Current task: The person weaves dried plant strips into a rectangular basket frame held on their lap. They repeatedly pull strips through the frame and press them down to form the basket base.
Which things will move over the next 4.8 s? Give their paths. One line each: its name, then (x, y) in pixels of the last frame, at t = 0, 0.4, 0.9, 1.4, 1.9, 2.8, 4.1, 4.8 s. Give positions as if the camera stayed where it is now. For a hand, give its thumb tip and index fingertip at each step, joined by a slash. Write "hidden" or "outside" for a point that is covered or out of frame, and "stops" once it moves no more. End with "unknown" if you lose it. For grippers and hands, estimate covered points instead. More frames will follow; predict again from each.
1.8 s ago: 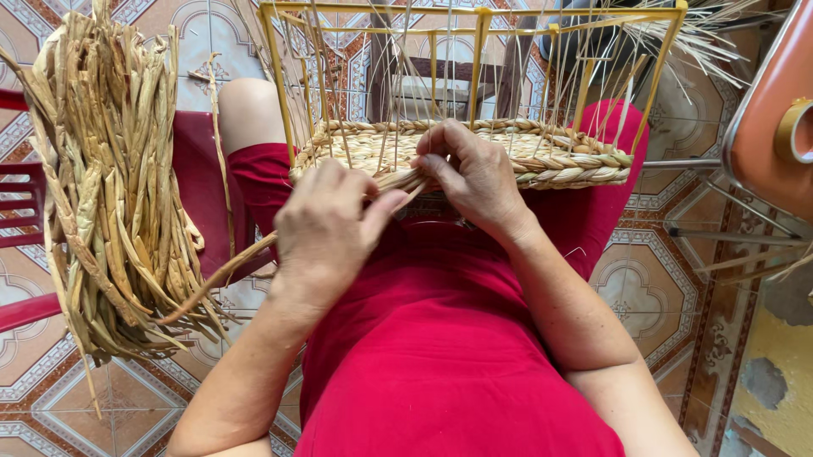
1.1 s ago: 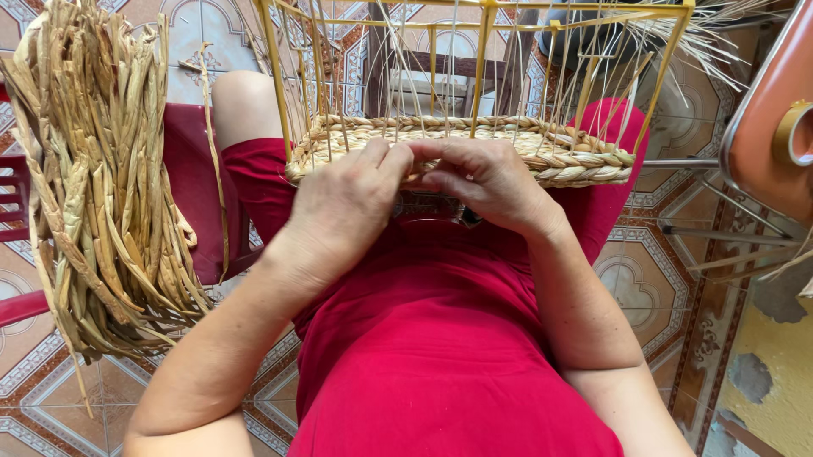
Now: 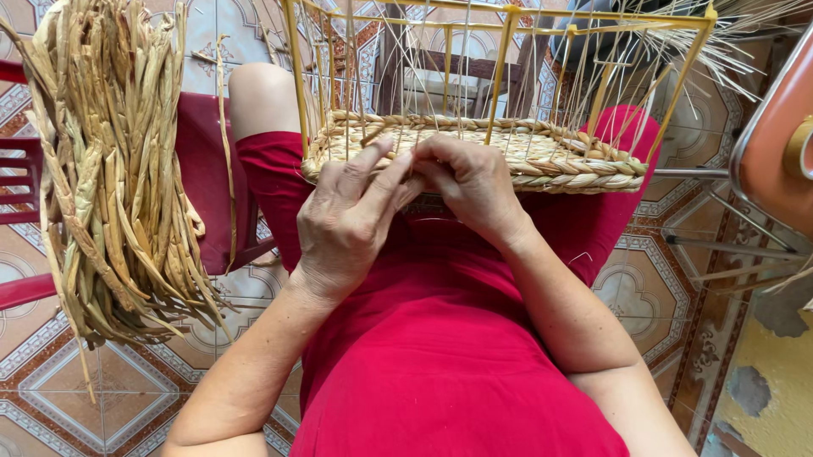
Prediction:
brown dried plant strip: (409, 180) (388, 204) (338, 251) (338, 251) (338, 251) (338, 251) (396, 202) (412, 199)
long greenish dried plant strip: hidden hidden hidden (132, 106) (96, 184) (276, 211) (204, 224) (219, 205)
left hand: (405, 186)/(404, 153) (369, 179)/(365, 180) (227, 157)/(208, 156) (111, 136)/(119, 147) (106, 216)/(90, 219) (283, 217)/(289, 200) (390, 190)/(393, 174) (414, 183)/(410, 158)
right hand: (416, 164)/(415, 158) (411, 154)/(418, 146) (508, 165)/(501, 153) (509, 172)/(501, 163) (497, 175)/(489, 168) (464, 207)/(445, 166) (445, 174)/(443, 138) (437, 202)/(445, 193)

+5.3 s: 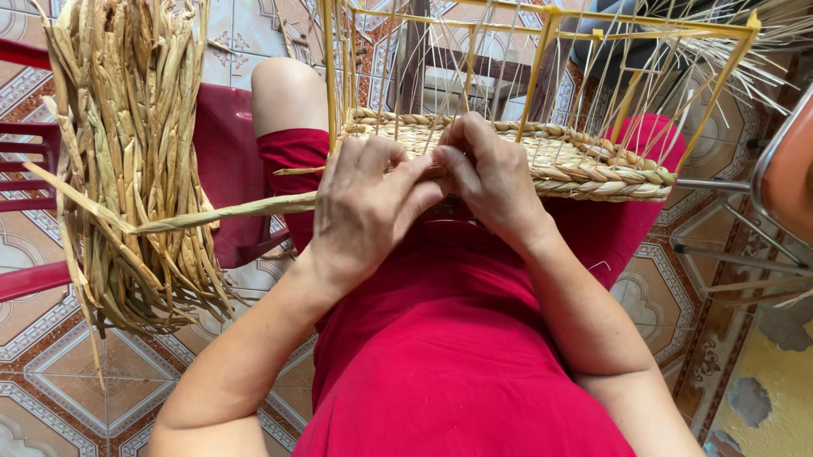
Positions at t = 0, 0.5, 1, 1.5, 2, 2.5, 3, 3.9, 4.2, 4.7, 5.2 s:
brown dried plant strip: (329, 215) (209, 232) (318, 63) (284, 98) (249, 134) (250, 167) (196, 165) (215, 226) (223, 244) (217, 212) (210, 178)
long greenish dried plant strip: (235, 211) (227, 195) (226, 199) (233, 248) (220, 266) (232, 232) (176, 150) (206, 52) (200, 184) (202, 169) (176, 161)
left hand: (433, 195)/(426, 161) (384, 195)/(396, 170) (430, 156)/(419, 155) (418, 189)/(423, 187) (356, 177)/(337, 138) (384, 166)/(388, 158) (359, 156)/(355, 141) (299, 120)/(329, 68) (378, 172)/(354, 129) (361, 180)/(377, 153) (348, 148)/(346, 150)
right hand: (442, 148)/(453, 142) (451, 164)/(453, 155) (436, 157)/(439, 148) (435, 147)/(434, 143) (423, 154)/(425, 145) (432, 155)/(436, 129) (394, 166)/(400, 150) (400, 150)/(401, 139) (401, 155)/(403, 141) (423, 115)/(427, 116) (377, 152)/(381, 147)

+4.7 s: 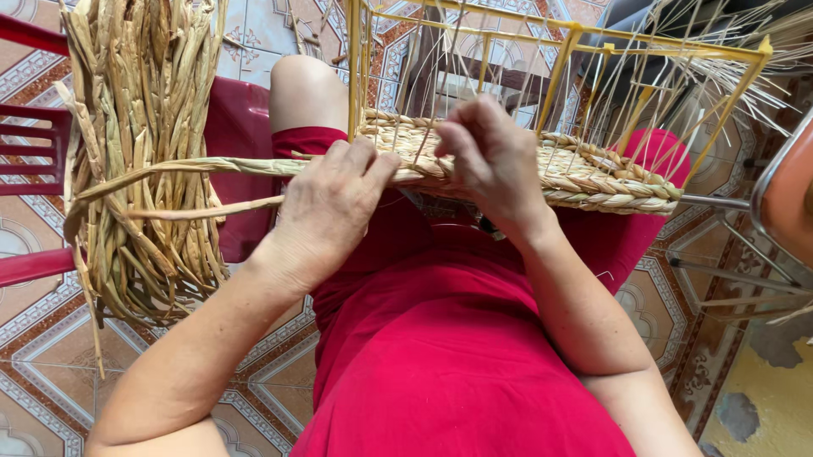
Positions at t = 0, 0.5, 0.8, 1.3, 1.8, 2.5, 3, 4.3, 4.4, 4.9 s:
brown dried plant strip: (235, 207) (230, 173) (275, 136) (343, 81) (257, 143) (213, 141) (257, 125) hidden hidden (346, 66)
long greenish dried plant strip: (222, 164) (198, 154) (199, 159) (200, 168) (203, 245) (163, 171) (355, 46) (158, 171) (134, 172) (169, 326)
left hand: (377, 183)/(395, 157) (367, 150)/(365, 152) (375, 143)/(368, 140) (394, 130)/(400, 136) (347, 164)/(339, 142) (357, 177)/(355, 149) (381, 117)/(383, 125) (328, 175)/(310, 160) (308, 148)/(282, 146) (348, 170)/(349, 154)
right hand: (442, 122)/(445, 123) (394, 156)/(399, 152) (393, 164)/(392, 151) (416, 151)/(413, 144) (397, 167)/(385, 148) (371, 172)/(368, 147) (401, 142)/(397, 129) (347, 176)/(343, 155) (351, 162)/(353, 148) (373, 143)/(388, 117)

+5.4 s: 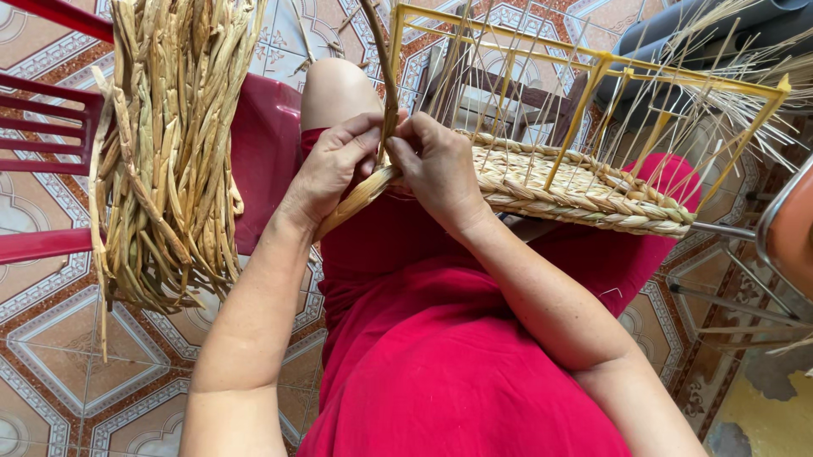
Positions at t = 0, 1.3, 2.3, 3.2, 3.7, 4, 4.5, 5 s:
brown dried plant strip: (386, 70) (333, 96) (281, 125) (310, 198) (304, 187) (303, 185) (294, 160) (392, 191)
long greenish dried plant strip: (346, 207) (357, 202) (308, 175) (317, 45) (348, 52) (392, 71) (409, 84) (525, 294)
left hand: (381, 133)/(403, 118) (331, 114)/(340, 123) (373, 194)/(355, 173) (374, 147)/(355, 124) (374, 129)/(369, 121) (375, 145)/(390, 133) (386, 155)/(381, 145) (370, 162)/(393, 142)
right hand: (391, 137)/(400, 136) (412, 145)/(399, 126) (358, 132)/(361, 137) (360, 157)/(346, 153) (403, 112)/(388, 90) (392, 112)/(397, 81) (423, 149)/(408, 142) (481, 280)/(470, 277)

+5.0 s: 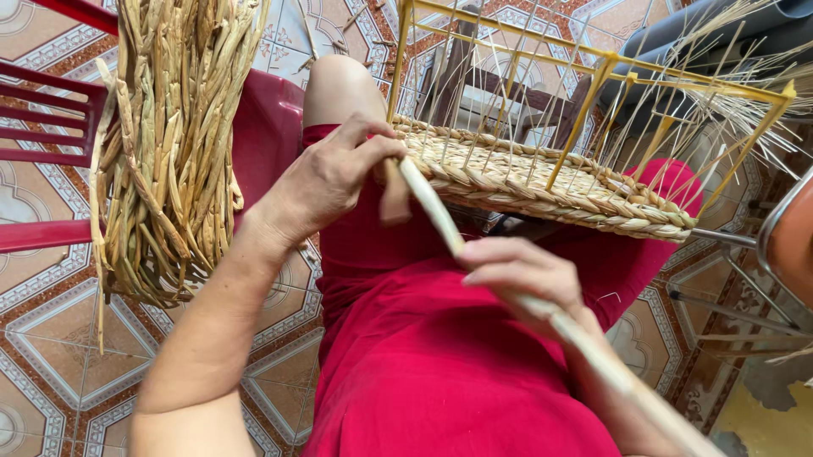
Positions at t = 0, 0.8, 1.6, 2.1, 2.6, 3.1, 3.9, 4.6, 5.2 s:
brown dried plant strip: (395, 193) (389, 116) (433, 169) (440, 178) (446, 186) (452, 194) (452, 194) (450, 145) (470, 162)
long greenish dried plant strip: (527, 298) (437, 304) (436, 321) (622, 172) (612, 134) (570, 91) (543, 215) (601, 238) (600, 242)
left hand: (374, 163)/(397, 144) (387, 142)/(393, 142) (403, 142)/(417, 143) (420, 158)/(419, 154) (412, 153)/(412, 143) (404, 147)/(415, 143) (409, 122)/(416, 105) (428, 153)/(432, 146) (444, 152)/(451, 152)
right hand: (484, 284)/(472, 280) (409, 138)/(404, 130) (428, 219)/(413, 194) (448, 161)/(452, 151) (476, 155)/(469, 140) (481, 120)/(470, 116) (510, 204)/(526, 195) (471, 159)/(465, 128) (478, 172)/(496, 167)

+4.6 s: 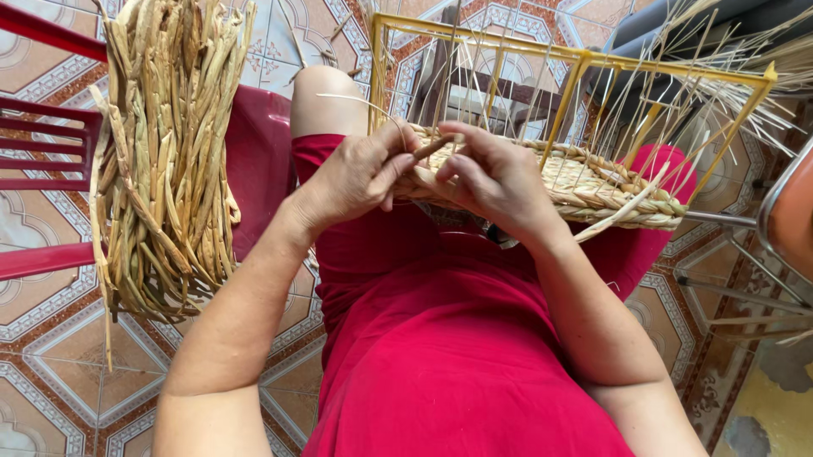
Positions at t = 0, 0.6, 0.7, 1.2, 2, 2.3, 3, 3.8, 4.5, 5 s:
brown dried plant strip: (434, 146) (455, 162) (454, 171) (470, 163) (462, 167) (462, 167) (462, 167) (446, 156) (423, 161) (471, 152)
long greenish dried plant strip: (591, 231) (589, 235) (588, 235) (521, 264) (506, 254) (451, 200) (512, 257) (512, 257) (512, 257) (448, 195)
pale tan dried plant strip: hidden hidden hidden hidden (122, 148) (121, 143) (581, 238) (623, 206) (628, 207) (606, 218)
left hand: (411, 156)/(415, 148) (428, 154)/(436, 153) (431, 147)/(434, 154) (430, 155)/(429, 127) (125, 172)/(115, 176) (141, 154)/(164, 148) (430, 236)/(428, 218) (424, 152)/(421, 140) (415, 184)/(414, 176) (427, 149)/(423, 139)
right hand: (456, 159)/(449, 128) (463, 172)/(481, 165) (464, 177)/(483, 176) (544, 293)/(537, 272) (525, 236)/(514, 218) (465, 236)/(449, 212) (629, 236)/(599, 243) (461, 167)/(466, 149) (435, 167)/(442, 153) (450, 216)/(465, 199)

